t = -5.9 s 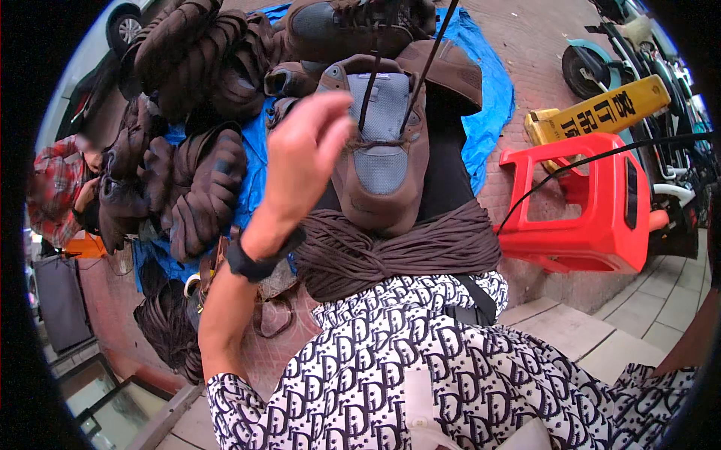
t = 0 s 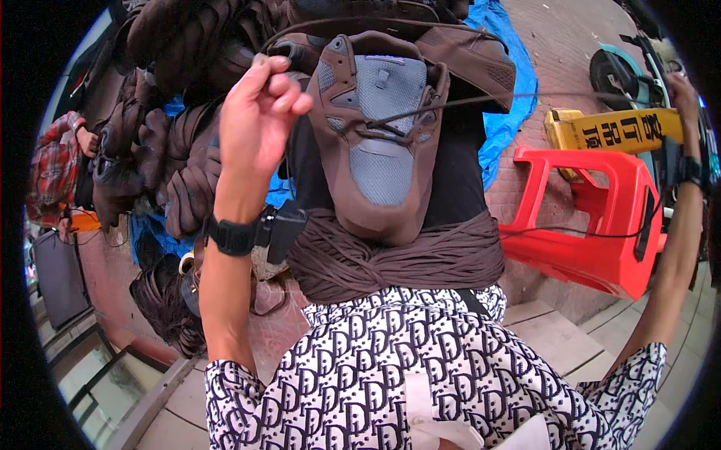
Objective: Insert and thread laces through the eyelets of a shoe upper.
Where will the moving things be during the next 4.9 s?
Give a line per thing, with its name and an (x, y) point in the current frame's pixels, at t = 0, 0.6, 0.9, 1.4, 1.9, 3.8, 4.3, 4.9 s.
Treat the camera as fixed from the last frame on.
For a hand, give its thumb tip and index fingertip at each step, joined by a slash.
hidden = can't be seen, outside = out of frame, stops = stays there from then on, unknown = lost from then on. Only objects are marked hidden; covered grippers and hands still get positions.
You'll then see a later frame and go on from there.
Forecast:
dark brown shoelace: (385, 124) (365, 139) (376, 143) (379, 148) (374, 141) hidden hidden (394, 141)
left hand: (255, 67)/(275, 69) (84, 133)/(84, 130) (90, 162)/(91, 160) (80, 177)/(81, 176) (192, 90)/(204, 74) unknown

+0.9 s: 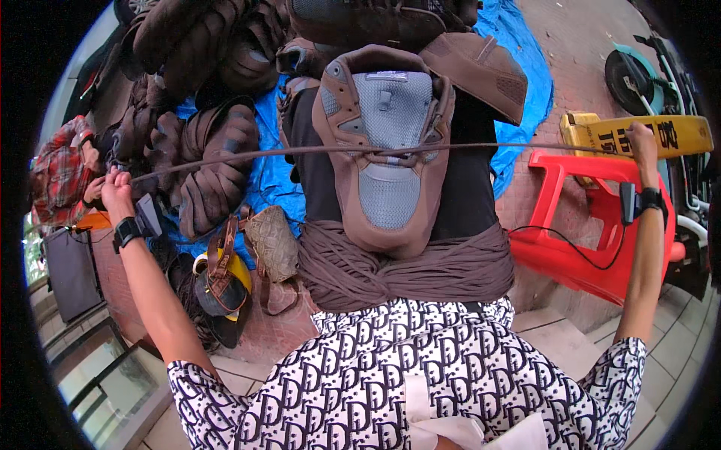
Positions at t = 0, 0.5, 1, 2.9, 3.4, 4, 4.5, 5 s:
dark brown shoelace: (388, 151) (391, 155) (385, 152) hidden hidden (404, 160) (380, 155) (388, 139)
left hand: (100, 165)/(101, 163) (91, 179)/(92, 178) (199, 100)/(210, 82) unknown
right hand: (632, 129)/(635, 128) (629, 141)/(632, 143) (471, 149)/(464, 139) unknown

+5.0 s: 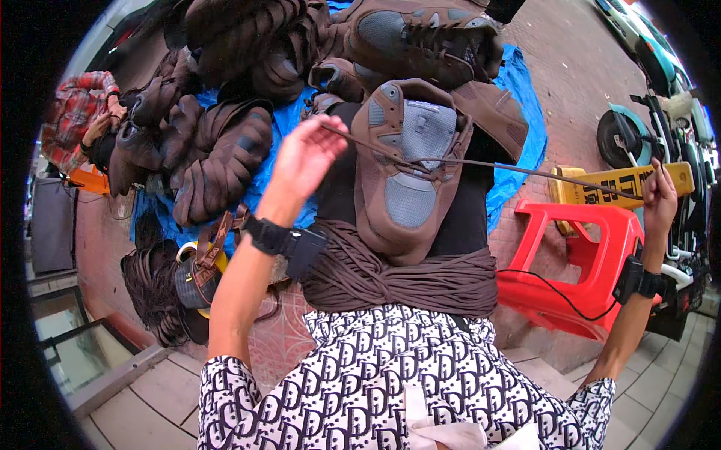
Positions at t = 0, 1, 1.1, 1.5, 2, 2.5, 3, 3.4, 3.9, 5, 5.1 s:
brown shoe upper with gray mesh: (411, 169) (411, 169) (411, 169) (411, 169) (409, 171) (409, 171) (406, 167) (400, 170) (387, 168) (393, 171) (394, 171)
dark brown shoelace: (413, 165) (420, 166) (412, 164) (411, 173) (398, 171) (401, 171) (406, 175) (413, 170) (402, 166) (417, 178) (418, 179)
left hand: (315, 117)/(328, 119) (129, 110)/(132, 104) (118, 113)/(120, 107) (106, 118)/(112, 111) (372, 155)/(375, 152) (382, 163)/(383, 157) (387, 177)/(387, 168) (382, 161)/(382, 152) (370, 162)/(356, 166) (419, 158)/(418, 152) (420, 159)/(420, 154)
right hand: (662, 171)/(653, 160) (657, 226)/(662, 211) (668, 229)/(669, 215) (624, 190)/(619, 178) (418, 173)/(412, 159) (415, 180)/(404, 163) (408, 186)/(393, 168) (448, 202)/(445, 202) (438, 234)/(430, 222) (434, 178)/(437, 174) (435, 177)/(438, 174)

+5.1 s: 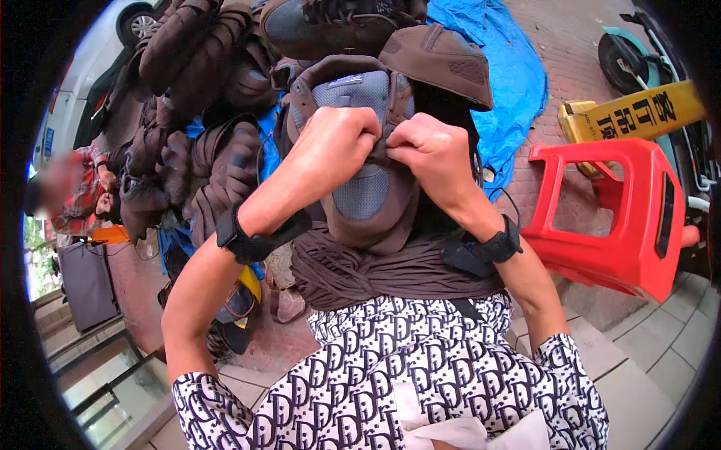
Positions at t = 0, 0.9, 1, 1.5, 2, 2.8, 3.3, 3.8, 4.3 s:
brown shoe upper with gray mesh: (363, 153) (373, 149) (371, 148) (366, 148) (363, 151) (363, 151) (362, 149) (366, 144) (375, 144)
dark brown shoelace: (377, 155) (391, 152) (391, 156) (392, 149) (389, 148) (380, 147) (374, 147) (323, 168) (329, 170)
left hand: (372, 133)/(373, 129) (392, 129)/(403, 132) (387, 131)/(400, 127) (386, 142)/(382, 136) (377, 148)/(374, 139) (375, 144)/(371, 131) (360, 140)/(353, 139) (374, 226)/(387, 204) (414, 226)/(425, 209)
right hand: (396, 147)/(398, 143) (418, 144)/(419, 133) (418, 152)/(419, 141) (408, 145)/(396, 112) (407, 141)/(407, 120) (401, 135)/(407, 131) (396, 143)/(407, 128) (358, 164)/(339, 162) (379, 153)/(345, 150)

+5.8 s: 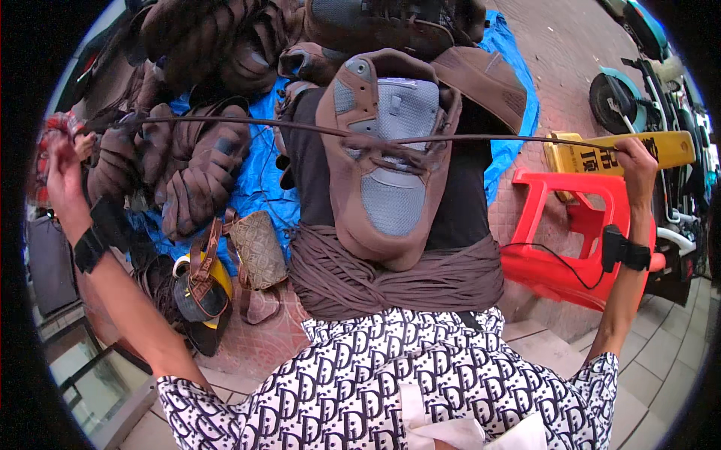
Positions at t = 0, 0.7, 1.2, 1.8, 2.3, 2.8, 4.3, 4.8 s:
dark brown shoelace: (392, 146) (393, 143) (410, 142) (406, 133) (403, 135) (403, 134) (407, 137) (402, 148)
left hand: (71, 148)/(73, 138) (339, 145)/(355, 120) (372, 160)/(382, 145) (369, 145)/(380, 132) (341, 131)/(347, 118) (339, 115)/(346, 114) (143, 53)/(158, 33) (113, 93)/(113, 88)
right hand: (623, 151)/(623, 146) (445, 134)/(434, 121) (433, 125)/(420, 114) (432, 116)/(434, 115) (465, 116)/(458, 107) (471, 130)/(462, 114) (617, 172)/(613, 161) (650, 206)/(646, 197)

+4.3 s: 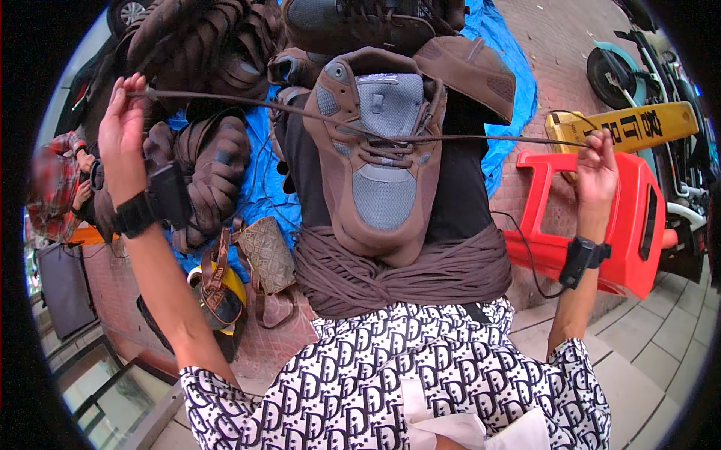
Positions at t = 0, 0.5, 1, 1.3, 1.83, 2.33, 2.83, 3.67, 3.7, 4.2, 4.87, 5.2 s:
brown shoe upper with gray mesh: (380, 153) (380, 153) (380, 153) (379, 157) (372, 158) (356, 159) (352, 159) (346, 154) (347, 156) (340, 156) (358, 155) (366, 153)
dark brown shoelace: (385, 144) (384, 152) (380, 156) (363, 154) (360, 158) (364, 157) (370, 156) (342, 143) (341, 149) (362, 143) (388, 139) (395, 140)
left hand: (113, 102)/(124, 79) (95, 138)/(95, 133) (270, 111)/(279, 100) (336, 138)/(336, 129) (336, 155)/(333, 147) (331, 141)/(321, 141) (370, 120)/(365, 115) (360, 88)/(354, 102) (356, 86)/(350, 98) (383, 109)/(357, 107) (412, 101)/(383, 115) (404, 112)/(384, 119)
right hand: (612, 142)/(606, 131) (649, 171)/(645, 162) (487, 140)/(479, 132) (384, 153)/(376, 144) (368, 161)/(363, 158) (411, 150)/(408, 146) (408, 145)/(404, 136) (412, 118)/(407, 111) (412, 118)/(407, 111) (414, 150)/(413, 140) (429, 125)/(428, 122) (421, 133)/(427, 129)

